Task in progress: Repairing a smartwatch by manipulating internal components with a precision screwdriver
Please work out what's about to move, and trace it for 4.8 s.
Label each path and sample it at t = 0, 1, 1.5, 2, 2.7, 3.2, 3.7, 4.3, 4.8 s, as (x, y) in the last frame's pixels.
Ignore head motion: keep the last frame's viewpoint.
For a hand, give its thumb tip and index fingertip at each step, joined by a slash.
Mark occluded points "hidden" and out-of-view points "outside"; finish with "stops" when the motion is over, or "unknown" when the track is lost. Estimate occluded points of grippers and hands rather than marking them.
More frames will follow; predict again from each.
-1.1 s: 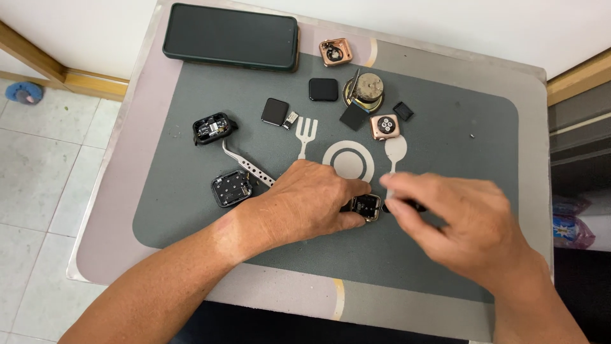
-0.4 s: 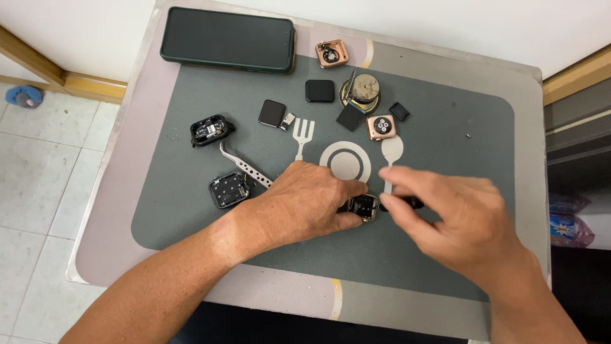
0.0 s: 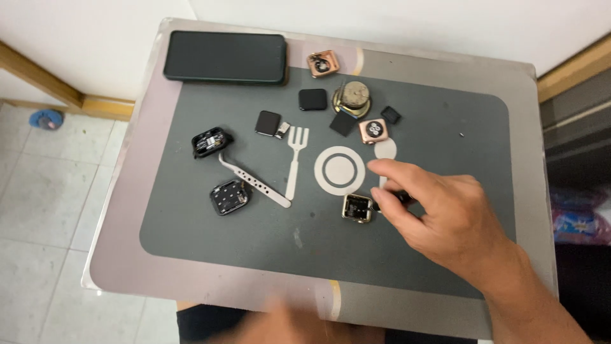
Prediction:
right hand: (390, 192)/(374, 170) (394, 184)/(379, 171) (386, 183)/(382, 173) (393, 188)/(375, 173) (389, 185)/(368, 175) (387, 190)/(376, 179) (392, 186)/(375, 175) (389, 185)/(374, 169) (393, 177)/(379, 171)

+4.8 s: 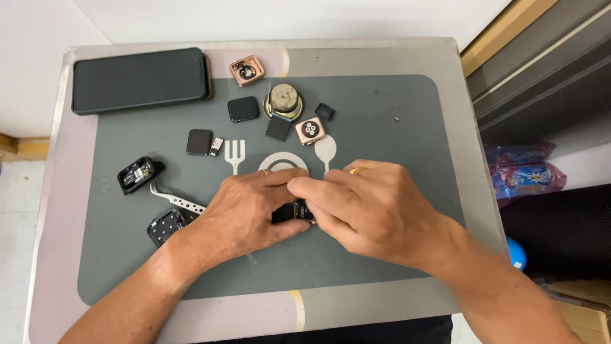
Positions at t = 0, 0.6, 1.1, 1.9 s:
left hand: (301, 218)/(305, 193) (304, 217)/(313, 183) (304, 219)/(309, 187) (303, 217)/(304, 197)
right hand: (320, 185)/(299, 185) (321, 199)/(290, 199) (312, 196)/(292, 196) (326, 183)/(298, 177)

